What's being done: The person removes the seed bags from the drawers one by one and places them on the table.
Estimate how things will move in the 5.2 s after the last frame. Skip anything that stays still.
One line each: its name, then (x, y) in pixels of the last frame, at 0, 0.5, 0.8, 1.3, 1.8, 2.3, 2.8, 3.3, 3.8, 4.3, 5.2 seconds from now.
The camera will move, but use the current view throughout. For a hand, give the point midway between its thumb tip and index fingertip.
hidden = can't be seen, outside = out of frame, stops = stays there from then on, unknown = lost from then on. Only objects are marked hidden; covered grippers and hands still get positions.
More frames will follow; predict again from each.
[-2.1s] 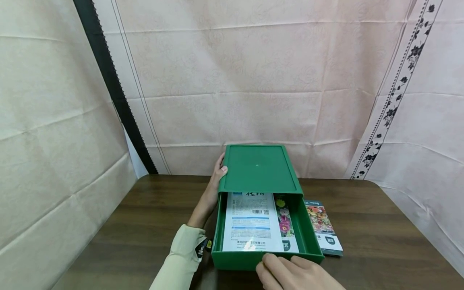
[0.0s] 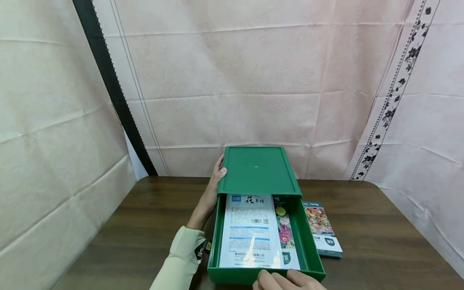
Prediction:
white seed packet with blue stripes: (250, 230) (250, 230) (250, 230) (250, 230) (250, 230) (246, 234) (248, 233) (245, 233) (252, 231) (253, 229) (256, 238)

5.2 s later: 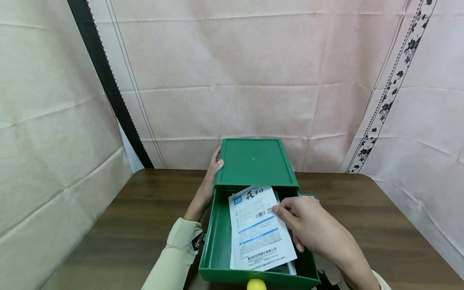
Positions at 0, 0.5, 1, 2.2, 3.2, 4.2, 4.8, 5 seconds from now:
white seed packet with blue stripes: (259, 228) (255, 227) (249, 227) (277, 238) (309, 244) (331, 203) (331, 192) (330, 191)
white seed packet with green logo and QR code: (233, 258) (252, 228) stops
right hand: (271, 217) (266, 207) (263, 209) (279, 205) (309, 215) (339, 182) (342, 178) (342, 178)

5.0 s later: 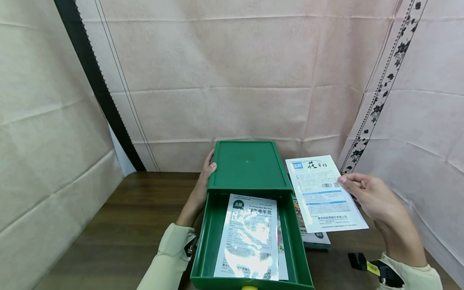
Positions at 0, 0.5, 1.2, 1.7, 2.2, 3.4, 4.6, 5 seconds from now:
white seed packet with blue stripes: (324, 193) (321, 193) (313, 200) (309, 209) (309, 217) (305, 210) stops
right hand: (336, 179) (334, 181) (323, 191) (318, 202) (319, 213) (325, 197) (267, 231) (266, 243)

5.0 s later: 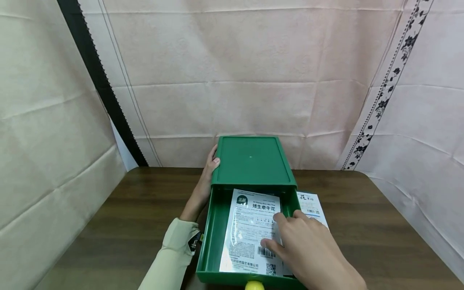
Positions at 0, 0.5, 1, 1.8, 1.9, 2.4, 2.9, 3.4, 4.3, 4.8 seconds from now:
white seed packet with green logo and QR code: (253, 231) (254, 232) (244, 228) (257, 226) (259, 226) (284, 239) (300, 218) (314, 193) (319, 186) (315, 182)
right hand: (269, 239) (270, 229) (264, 229) (270, 212) (271, 210) (286, 214) (308, 201) (323, 180) (330, 173) (326, 172)

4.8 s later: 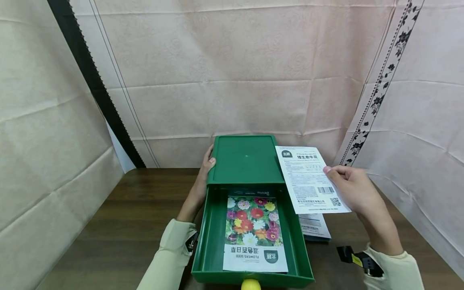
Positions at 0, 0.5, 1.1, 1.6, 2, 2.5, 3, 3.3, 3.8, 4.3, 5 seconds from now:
white seed packet with green logo and QR code: (310, 180) (312, 179) (314, 190) (313, 205) (310, 211) (310, 212) (305, 206) stops
right hand: (322, 170) (328, 174) (328, 179) (322, 194) (319, 201) (319, 208) (321, 206) (321, 196) (299, 189) (263, 212) (268, 232)

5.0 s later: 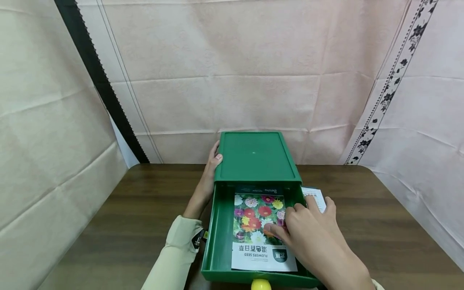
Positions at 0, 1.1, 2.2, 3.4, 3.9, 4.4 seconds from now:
seed packet with colorful zinnia picture: (262, 228) (259, 228) (264, 227) (276, 228) (288, 228) (309, 234)
right hand: (276, 231) (276, 230) (281, 218) (285, 206) (296, 204) (315, 205)

